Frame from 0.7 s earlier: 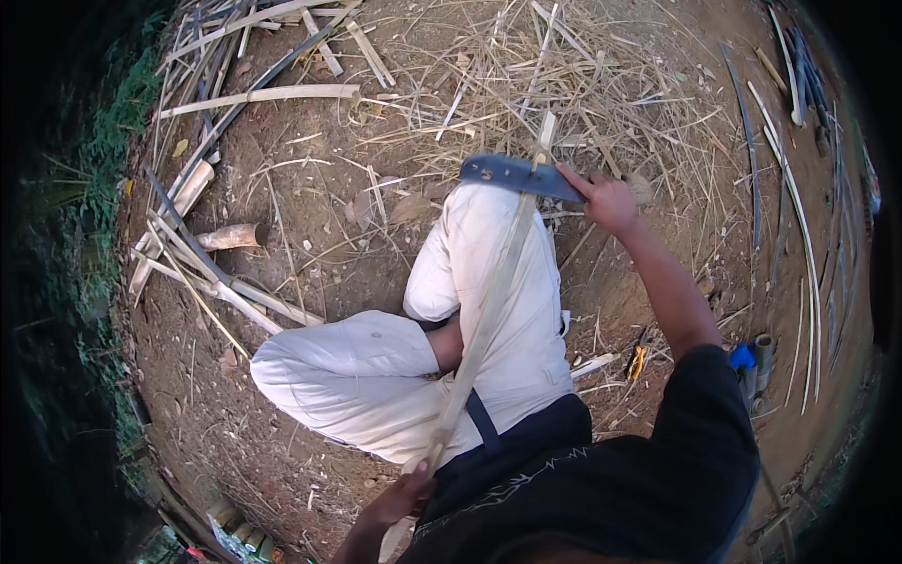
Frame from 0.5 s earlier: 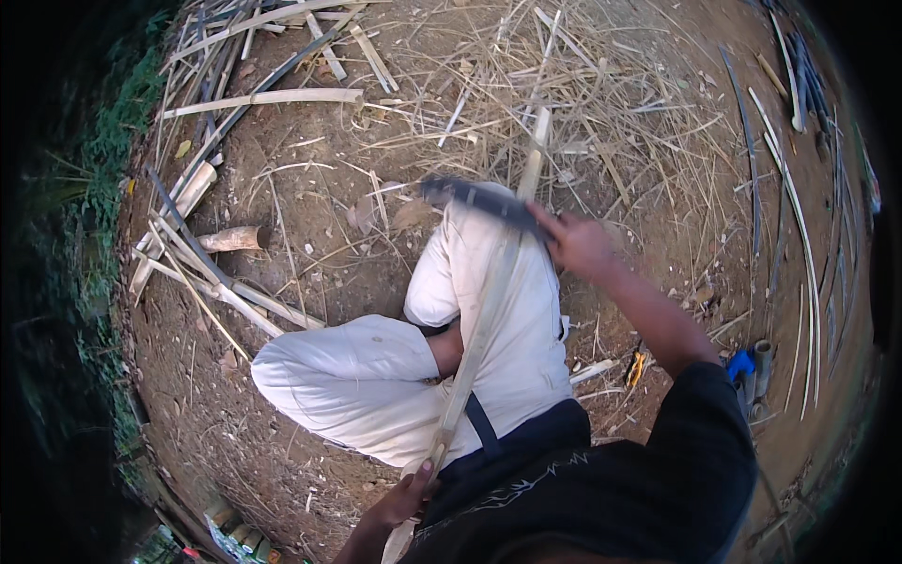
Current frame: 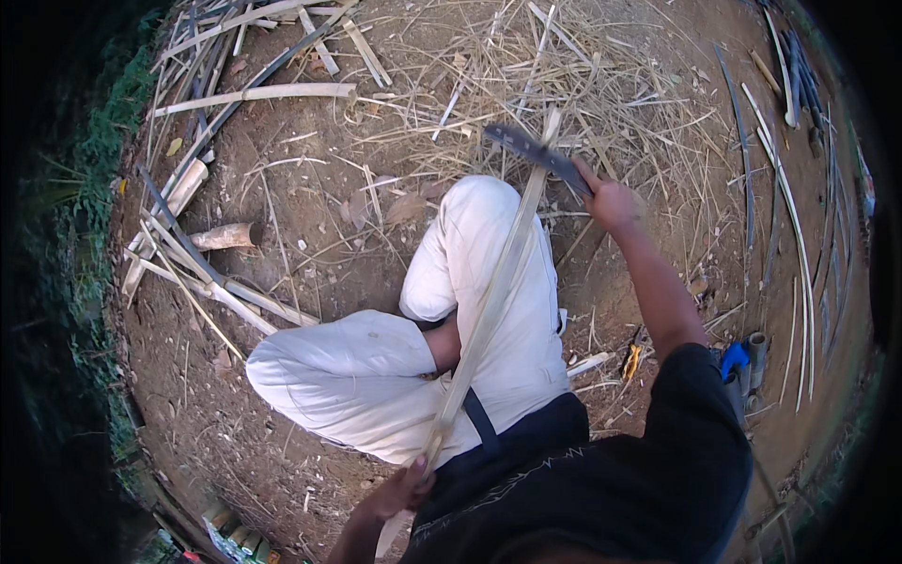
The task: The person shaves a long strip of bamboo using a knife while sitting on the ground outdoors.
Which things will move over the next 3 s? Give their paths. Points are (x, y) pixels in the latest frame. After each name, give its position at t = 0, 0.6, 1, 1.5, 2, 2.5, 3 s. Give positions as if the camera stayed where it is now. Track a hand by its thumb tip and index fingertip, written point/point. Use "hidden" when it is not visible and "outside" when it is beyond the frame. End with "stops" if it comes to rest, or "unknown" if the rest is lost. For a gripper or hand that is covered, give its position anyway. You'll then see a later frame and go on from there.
broad dark-bladed machete: (547, 158) (516, 219) (596, 209) (581, 237) (509, 247) (553, 130) (523, 184)
long pale bamboo strip: (482, 324) (477, 315) (467, 308) (463, 312) (464, 313) (474, 315) (476, 306)
left hand: (424, 457)/(420, 495) (418, 455)/(419, 493) (412, 454)/(429, 488) (407, 443)/(428, 474) (413, 432)/(425, 465) stops
right hand: (581, 199)/(567, 164) (568, 211)/(560, 179) (593, 233)/(603, 198) (576, 275)/(592, 272) (572, 261)/(584, 249) (585, 178)/(598, 170) (578, 184)/(589, 174)

